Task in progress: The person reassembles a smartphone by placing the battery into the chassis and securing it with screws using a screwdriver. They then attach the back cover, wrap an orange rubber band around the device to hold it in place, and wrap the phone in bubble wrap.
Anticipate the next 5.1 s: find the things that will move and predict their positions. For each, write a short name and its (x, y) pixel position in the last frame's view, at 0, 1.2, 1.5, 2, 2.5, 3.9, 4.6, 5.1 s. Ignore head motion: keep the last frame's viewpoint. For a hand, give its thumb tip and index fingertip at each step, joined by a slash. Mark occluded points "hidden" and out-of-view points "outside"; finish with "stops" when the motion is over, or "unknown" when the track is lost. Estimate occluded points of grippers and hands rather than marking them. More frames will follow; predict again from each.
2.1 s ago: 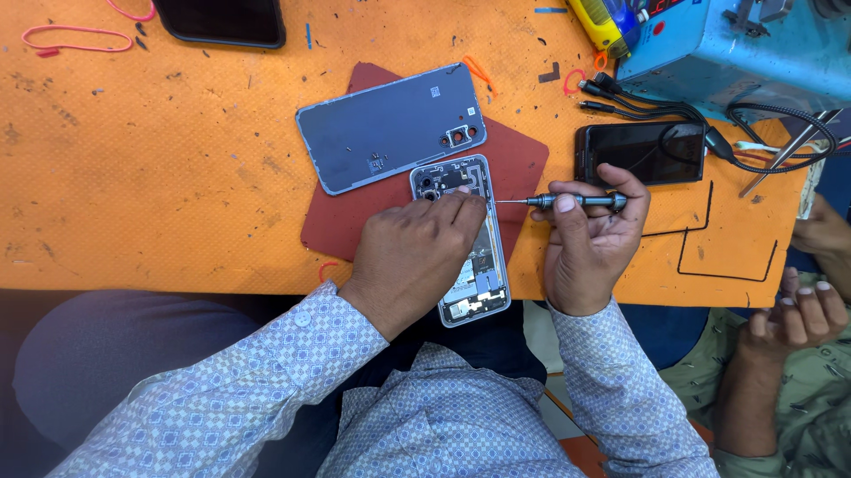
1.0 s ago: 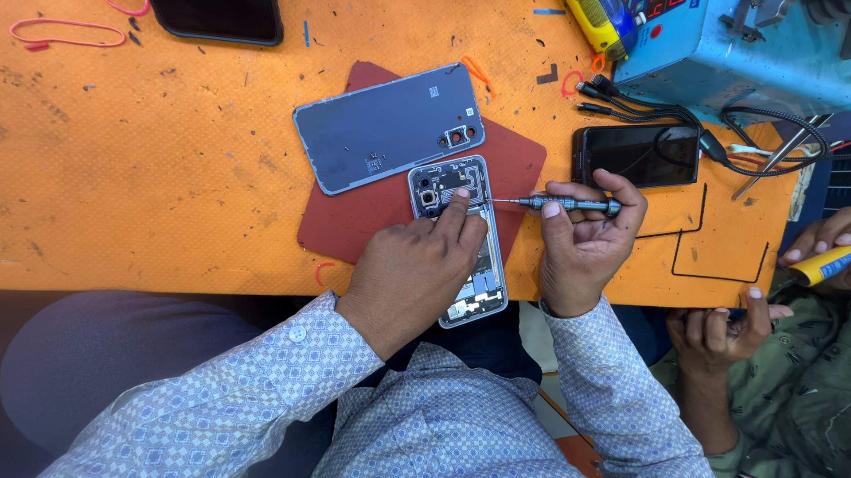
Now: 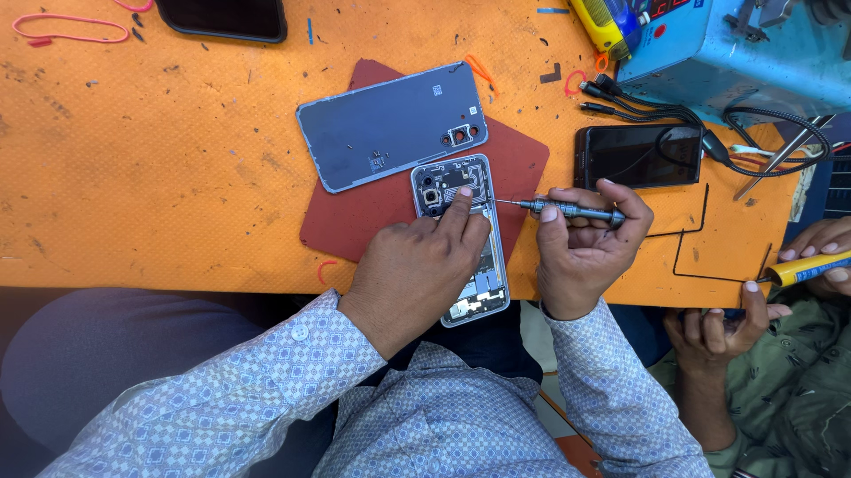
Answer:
precision screwdriver: (562, 208) (526, 205) (533, 198) (534, 200) (535, 204) (554, 225) (572, 205) (553, 188)
right hand: (551, 206)/(604, 185) (517, 229)/(547, 186) (521, 223)/(557, 178) (521, 227)/(561, 183) (520, 215)/(555, 186) (530, 226)/(588, 190) (544, 206)/(610, 178) (524, 188)/(582, 154)

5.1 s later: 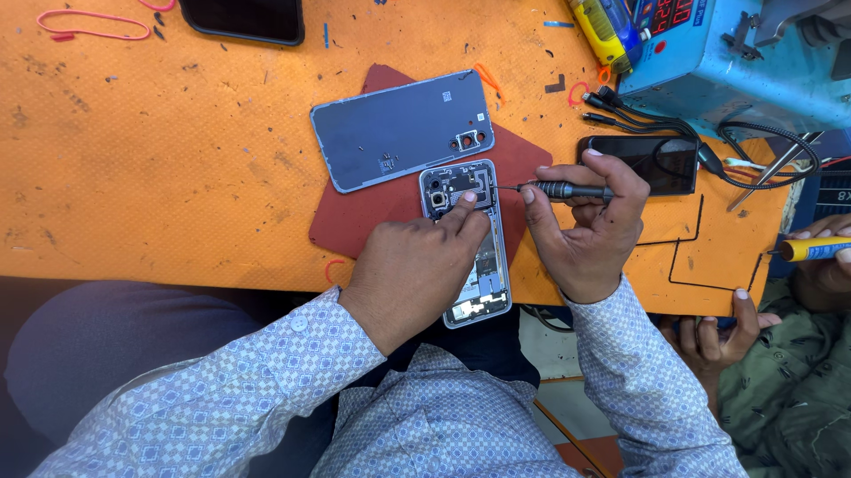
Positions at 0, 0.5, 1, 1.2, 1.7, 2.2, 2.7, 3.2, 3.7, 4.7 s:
precision screwdriver: (558, 190) (532, 180) (533, 185) (536, 182) (535, 179) (537, 155) (467, 130) (503, 159) stops
left hand: (456, 247)/(463, 224) (455, 247)/(459, 228) (454, 247)/(460, 225) (453, 251)/(460, 224) (453, 250)/(460, 228) (454, 258)/(459, 235) (455, 264)/(455, 244) stops
right hand: (529, 189)/(588, 157) (514, 204)/(553, 161) (518, 212)/(553, 164) (522, 203)/(560, 170) (523, 195)/(553, 160) (497, 163)/(557, 117) (444, 136)/(492, 88) (481, 165)/(534, 119) (478, 164)/(531, 115) (476, 171)/(526, 129)

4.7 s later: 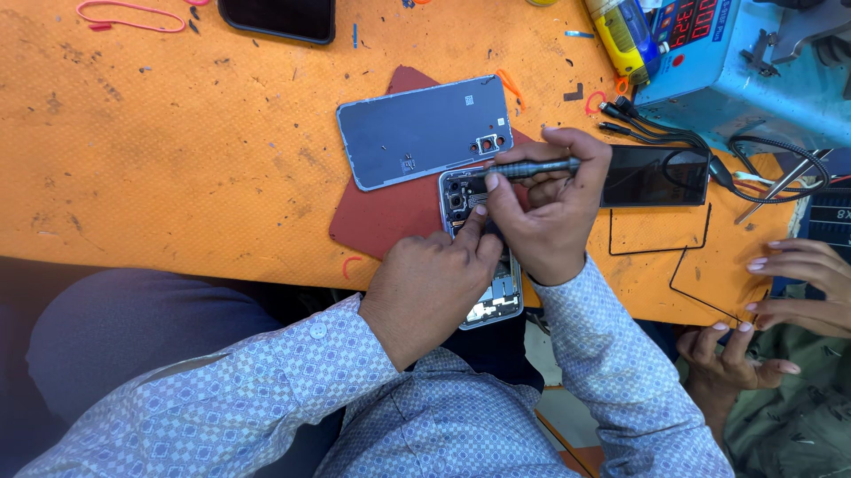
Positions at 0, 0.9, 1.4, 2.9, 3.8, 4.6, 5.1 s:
precision screwdriver: (521, 169) (497, 162) (483, 158) (484, 169) (446, 107) (517, 183) (514, 190)
left hand: (470, 265)/(470, 248) (459, 267)/(474, 235) (463, 268)/(476, 238) (458, 268)/(471, 232) (459, 271)/(475, 236) (467, 289)/(462, 273) (465, 289)/(459, 276)
right hand: (494, 174)/(548, 133) (464, 195)/(486, 166) (456, 174)/(493, 135) (457, 191)/(491, 142) (415, 119)/(466, 56) (496, 188)/(542, 140) (493, 197)/(536, 148)

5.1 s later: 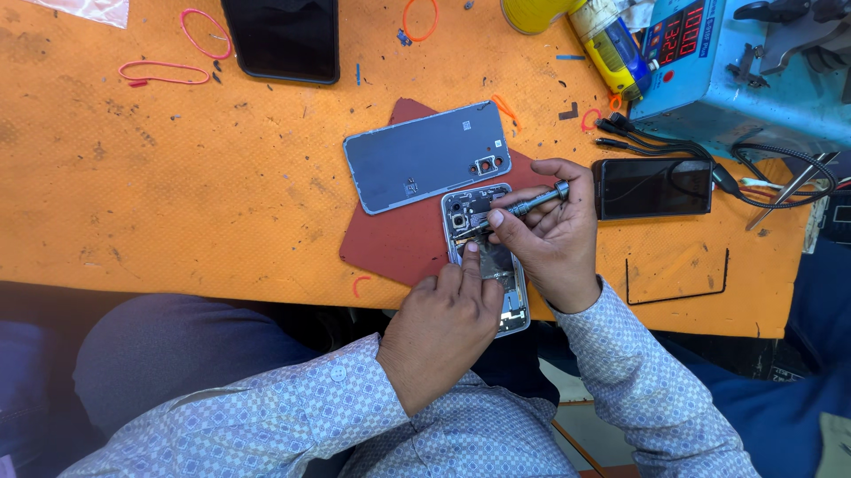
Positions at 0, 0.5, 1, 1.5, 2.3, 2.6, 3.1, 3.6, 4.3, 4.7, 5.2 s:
precision screwdriver: (517, 208) (517, 210) (517, 209) (518, 210) (508, 234) (498, 235) (479, 237) (478, 238) (484, 234) (511, 194) (480, 167)
left hand: (474, 306)/(467, 293) (474, 303)/(467, 290) (471, 303)/(466, 291) (472, 304)/(468, 290) (468, 304)/(470, 273) (466, 322)/(462, 303) (461, 317)/(458, 295) (463, 310)/(466, 277) (463, 317)/(461, 297) (469, 308)/(463, 293) (471, 306)/(464, 295)
right hand: (497, 215)/(537, 168) (498, 218)/(537, 169) (498, 216)/(536, 169) (497, 216)/(536, 169) (483, 235)/(527, 203) (471, 264)/(477, 240) (478, 265)/(490, 223) (480, 264)/(490, 224) (466, 257)/(492, 221) (482, 206)/(529, 154) (455, 175)/(501, 123)

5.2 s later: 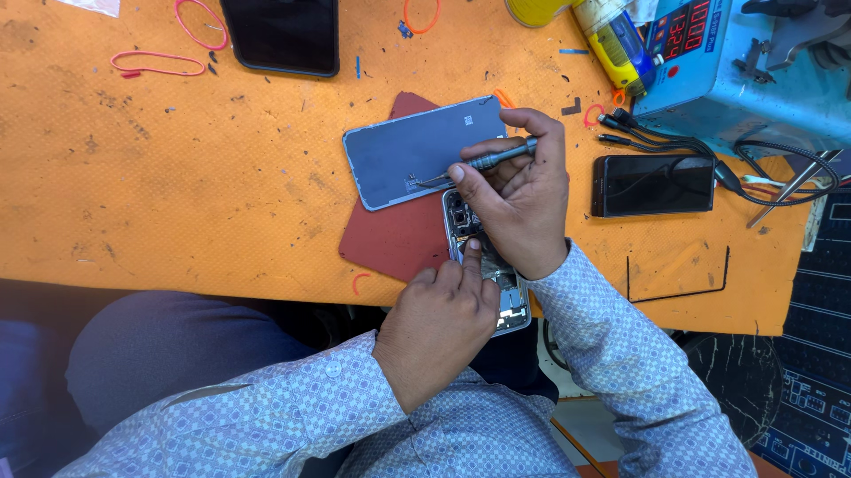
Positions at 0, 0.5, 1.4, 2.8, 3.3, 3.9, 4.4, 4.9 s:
precision screwdriver: (483, 162) (529, 177) (527, 187) (525, 187) (523, 194) (476, 214) (478, 206) (481, 206)
left hand: (472, 303)/(465, 292) (451, 237)/(430, 220) (428, 228)/(424, 221) (427, 236)/(426, 223) (429, 243)/(432, 227) (427, 254)/(434, 242) stops
right hand: (457, 170)/(505, 117) (505, 179)/(549, 137) (505, 187)/(546, 150) (503, 188)/(543, 150) (497, 198)/(545, 156) (472, 229)/(487, 195) (464, 235)/(486, 188) (467, 230)/(490, 186)

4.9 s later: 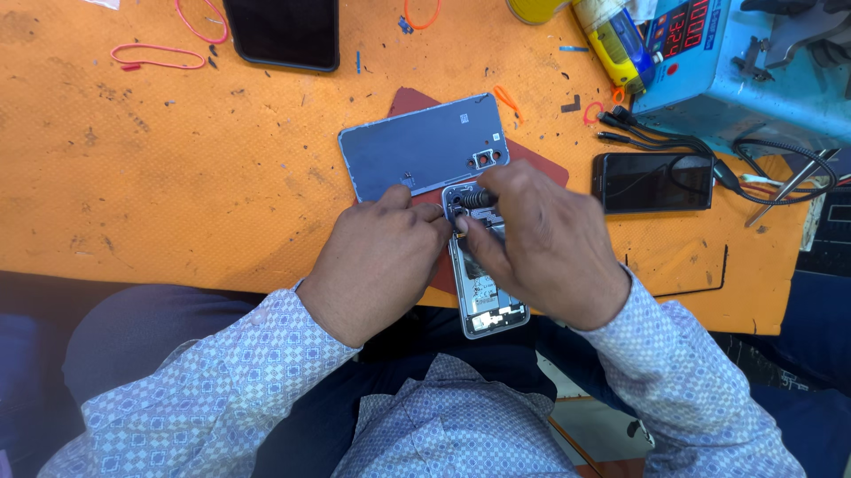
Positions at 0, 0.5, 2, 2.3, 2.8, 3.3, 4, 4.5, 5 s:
precision screwdriver: (476, 199) (484, 194) (502, 220) (497, 218) (501, 217) (576, 194) (564, 186) (515, 196) (540, 188)
left hand: (421, 249)/(431, 236) (421, 248)/(429, 236) (416, 234)/(418, 222) (420, 233)/(419, 220) (417, 232)/(418, 217) (427, 231)/(427, 215) (469, 277)/(481, 226) (473, 293)/(477, 224) (469, 288)/(477, 224)
right hand: (462, 224)/(485, 179) (469, 212)/(495, 172) (480, 229)/(524, 183) (478, 229)/(519, 185) (482, 229)/(523, 186) (556, 186)/(610, 161) (542, 177)/(593, 154) (505, 206)/(521, 182) (515, 194)/(554, 158)

